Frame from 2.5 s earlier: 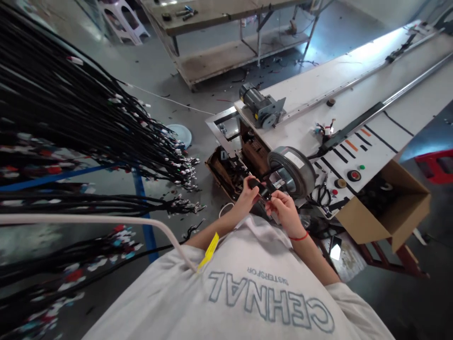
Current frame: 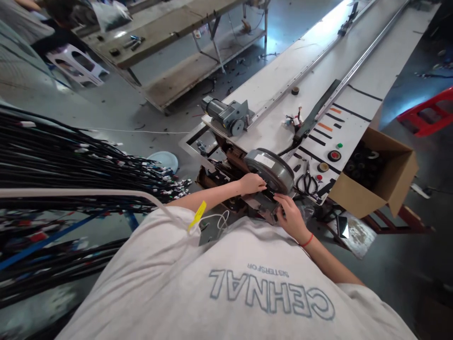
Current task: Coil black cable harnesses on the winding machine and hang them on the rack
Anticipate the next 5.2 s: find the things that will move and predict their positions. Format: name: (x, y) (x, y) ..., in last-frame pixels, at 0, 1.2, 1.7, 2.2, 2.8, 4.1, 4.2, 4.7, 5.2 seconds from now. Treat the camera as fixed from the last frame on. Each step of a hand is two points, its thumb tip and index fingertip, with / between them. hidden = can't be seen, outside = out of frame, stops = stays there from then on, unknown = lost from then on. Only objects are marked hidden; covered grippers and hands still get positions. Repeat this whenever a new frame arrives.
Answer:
black cable harness: (269, 192) (250, 182) (248, 197) (254, 193) (252, 197) (252, 197) (252, 196) (251, 199) (251, 195)
left hand: (267, 189)/(260, 190) (247, 180)/(245, 189) (248, 200)/(249, 204) (251, 198)/(251, 206) (247, 204)/(246, 212) (248, 204)/(248, 211) (251, 201)/(250, 208) (256, 213)/(251, 213) (248, 204)/(247, 210)
right hand: (280, 209)/(270, 198) (254, 178)/(252, 178) (246, 184)/(249, 191) unknown

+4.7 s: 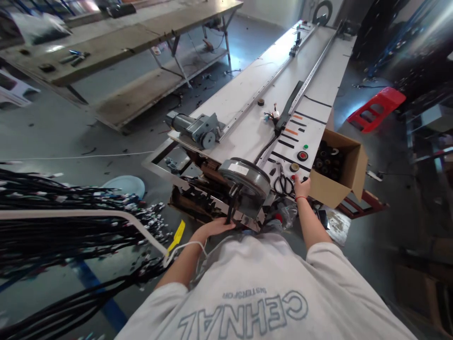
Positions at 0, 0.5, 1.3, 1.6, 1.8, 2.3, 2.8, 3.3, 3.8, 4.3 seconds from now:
black-handled scissors: (282, 183) (282, 183) (282, 183) (282, 183) (281, 178) (233, 204) (275, 224) (285, 183) (280, 181) (280, 181)
black cable harness: (231, 210) (231, 205) (237, 196) (239, 193) (236, 188) (223, 189) (227, 185) (235, 193) (242, 195) (237, 200)
left hand: (238, 222)/(233, 225) (228, 215)/(229, 222) unknown

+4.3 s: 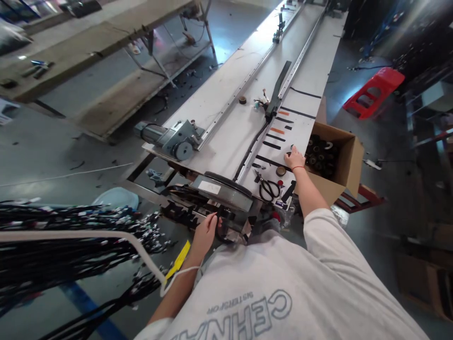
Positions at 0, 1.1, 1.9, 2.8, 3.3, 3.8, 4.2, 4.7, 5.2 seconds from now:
black cable harness: (218, 215) (216, 216) (209, 214) (215, 221) (214, 225) (213, 222) (214, 219) (208, 232) (209, 226)
left hand: (216, 216)/(220, 216) (215, 225)/(219, 227) (202, 222)/(209, 222) (216, 233)/(215, 236) (212, 238)/(212, 242) (217, 224)/(217, 231) (219, 220)/(219, 226) (203, 247)/(201, 251) (204, 235)/(205, 243)
right hand: (287, 154)/(293, 147) (258, 178)/(257, 170) (218, 210)/(217, 211) (259, 185)/(266, 174) (282, 176)/(296, 178) stops

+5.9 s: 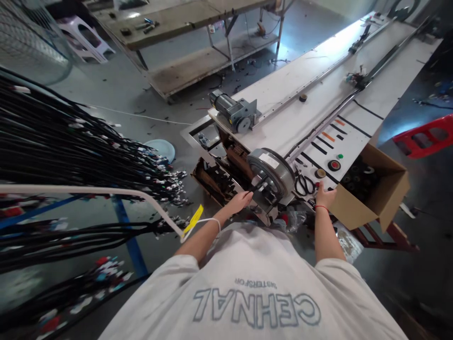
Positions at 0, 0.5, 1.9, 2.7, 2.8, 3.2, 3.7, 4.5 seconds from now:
black cable harness: (254, 189) (242, 202) (249, 194) (253, 190) (254, 193) (248, 194) (243, 199) (251, 192)
left hand: (254, 190)/(248, 199) (243, 214)/(236, 215) (248, 188)/(253, 191) (266, 199)/(264, 203) (262, 205)/(258, 210) (249, 204)/(247, 205) (236, 207)/(236, 207) (252, 195)/(248, 199)

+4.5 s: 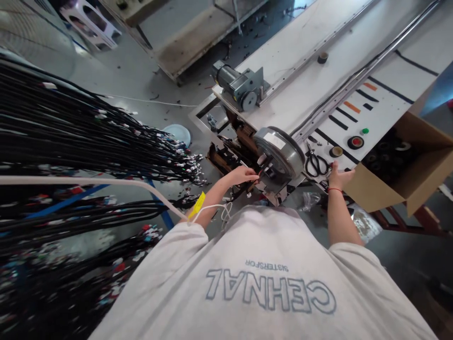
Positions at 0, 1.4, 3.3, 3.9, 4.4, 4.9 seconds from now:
black cable harness: (259, 174) hidden hidden (253, 177) (253, 181) (258, 175)

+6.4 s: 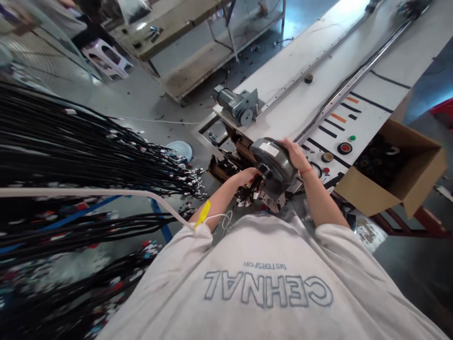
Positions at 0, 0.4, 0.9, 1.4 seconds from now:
black-handled scissors: (316, 170) (308, 173) (263, 188) (307, 167)
black cable harness: (253, 182) (247, 170) (246, 173) (253, 166)
left hand: (264, 171)/(264, 177) (258, 168)/(253, 168) (250, 164)/(247, 166) (249, 168)/(251, 161)
right hand: (283, 141)/(277, 152) (307, 184)/(308, 181) (258, 180)/(261, 200) (306, 171)/(311, 172)

